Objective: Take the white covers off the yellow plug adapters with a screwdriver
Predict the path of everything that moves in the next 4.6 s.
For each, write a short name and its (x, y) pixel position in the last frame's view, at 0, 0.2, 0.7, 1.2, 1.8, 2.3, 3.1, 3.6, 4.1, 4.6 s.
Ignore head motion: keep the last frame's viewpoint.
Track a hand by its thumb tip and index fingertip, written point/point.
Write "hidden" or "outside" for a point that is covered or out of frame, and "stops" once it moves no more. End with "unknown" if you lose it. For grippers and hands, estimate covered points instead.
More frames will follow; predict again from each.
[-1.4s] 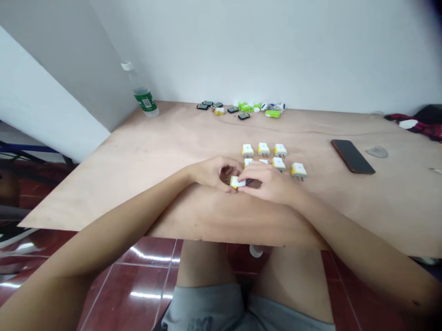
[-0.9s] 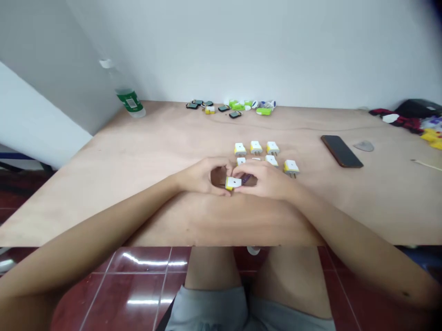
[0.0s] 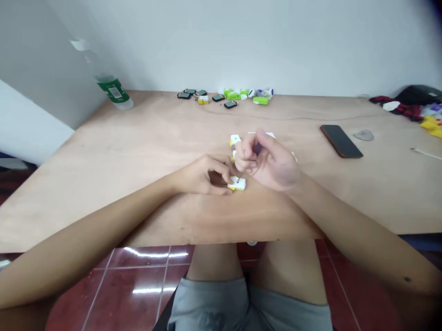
purple-handled screwdriver: (254, 153) (255, 153) (252, 154) (248, 156) (246, 162) hidden hidden (247, 163) (247, 163) hidden
right hand: (258, 117)/(254, 154) (260, 121)/(250, 158) (256, 153)/(245, 174) (249, 147)/(231, 165) (249, 155)/(227, 169) (246, 167)/(233, 174) (245, 160)/(237, 175) (248, 155)/(234, 172) (248, 153)/(237, 175) (249, 164)/(244, 179)

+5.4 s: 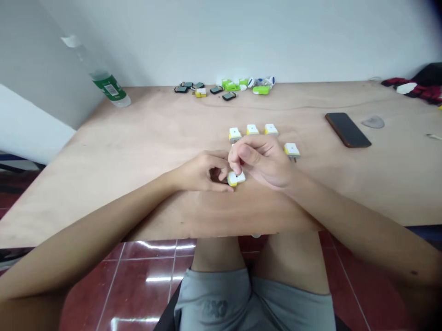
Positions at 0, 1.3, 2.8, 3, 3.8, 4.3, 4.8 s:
yellow and white plug adapter: (236, 178) (246, 186) (287, 129) stops
purple-handled screwdriver: hidden hidden (307, 130) (310, 126) (319, 118) (317, 116) (327, 99)
left hand: (235, 192)/(219, 182) (220, 179)/(204, 181) (199, 90)/(192, 119) (175, 79)/(179, 114) (160, 79)/(177, 112) (236, 143)/(233, 146) (231, 165)/(229, 166)
right hand: (240, 148)/(234, 163) (246, 191)/(238, 177) (295, 113)/(296, 120) (304, 104)/(306, 114) (308, 96)/(313, 112) (308, 96)/(311, 112) (320, 66)/(317, 98)

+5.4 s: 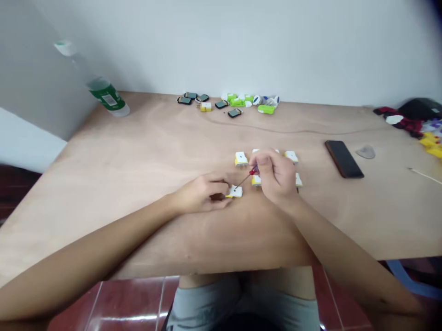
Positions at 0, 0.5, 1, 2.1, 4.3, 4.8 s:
purple-handled screwdriver: (252, 172) (250, 178) (247, 173) (243, 177) hidden hidden
right hand: (258, 157)/(251, 168) (254, 167)/(250, 175) (250, 163)/(242, 181) (284, 159)/(288, 164) unknown

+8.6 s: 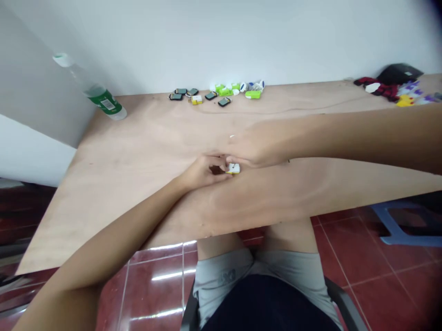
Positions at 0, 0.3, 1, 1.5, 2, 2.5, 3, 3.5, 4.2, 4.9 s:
yellow and white plug adapter: (233, 169) (234, 170) (236, 178) (243, 186) (254, 196) (250, 190) (235, 170) (235, 169) (235, 169) (241, 178)
white adapter cover: (234, 167) (234, 168) (237, 176) (245, 165) (209, 166) stops
purple-handled screwdriver: hidden hidden hidden (261, 165) (223, 134) (226, 142) (255, 142) (249, 145) (249, 145) (250, 157)
left hand: (234, 178)/(229, 174) (233, 177)/(228, 175) (237, 184)/(227, 180) (242, 194)/(232, 195) (250, 204)/(245, 201) (245, 197)/(244, 195) (233, 177)/(237, 174) (235, 177)/(238, 173) (235, 178)/(238, 173) (241, 184)/(238, 183)

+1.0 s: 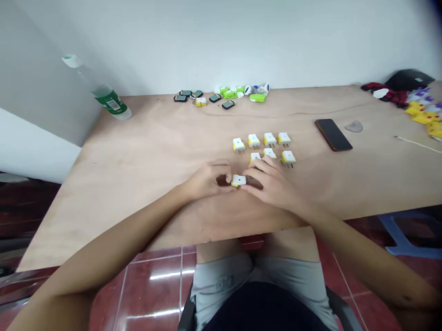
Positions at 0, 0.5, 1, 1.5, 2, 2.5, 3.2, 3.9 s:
yellow and white plug adapter: (238, 182) (245, 191) (256, 202) (252, 195) (237, 174) (237, 173) (237, 174) (243, 182)
white adapter cover: (239, 180) (248, 169) (211, 169) stops
purple-handled screwdriver: hidden (264, 170) (226, 137) (229, 147) (259, 147) (252, 150) (253, 150) (253, 162)
left hand: (239, 189)/(229, 184) (244, 199)/(234, 199) (251, 209)/(247, 206) (246, 202)/(245, 200) (235, 181)/(239, 178) (237, 182)/(240, 178) (237, 183)/(240, 178) (243, 189)/(239, 188)
right hand: (244, 183)/(243, 180) (250, 173)/(250, 172) (217, 162)/(212, 166) (218, 151)/(220, 157) (268, 113)/(269, 148) (260, 123)/(261, 156) (258, 125)/(260, 156) (245, 160)/(256, 164)

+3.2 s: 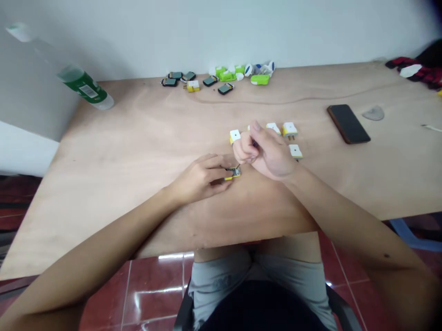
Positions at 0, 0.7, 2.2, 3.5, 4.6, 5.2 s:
yellow and white plug adapter: (233, 173) (240, 182) stops
purple-handled screwdriver: (251, 149) (252, 160) (251, 175) (248, 173) (291, 165) (275, 177)
left hand: (233, 183)/(237, 177) (240, 190)/(236, 188) (238, 193)/(247, 189) (238, 193)/(244, 191) (237, 190)/(245, 186) (238, 191)/(239, 191)
right hand: (258, 115)/(259, 155) (242, 159)/(255, 163) (258, 162)/(272, 173) (258, 166)/(253, 178) (303, 133)/(288, 164) (276, 158)/(270, 180)

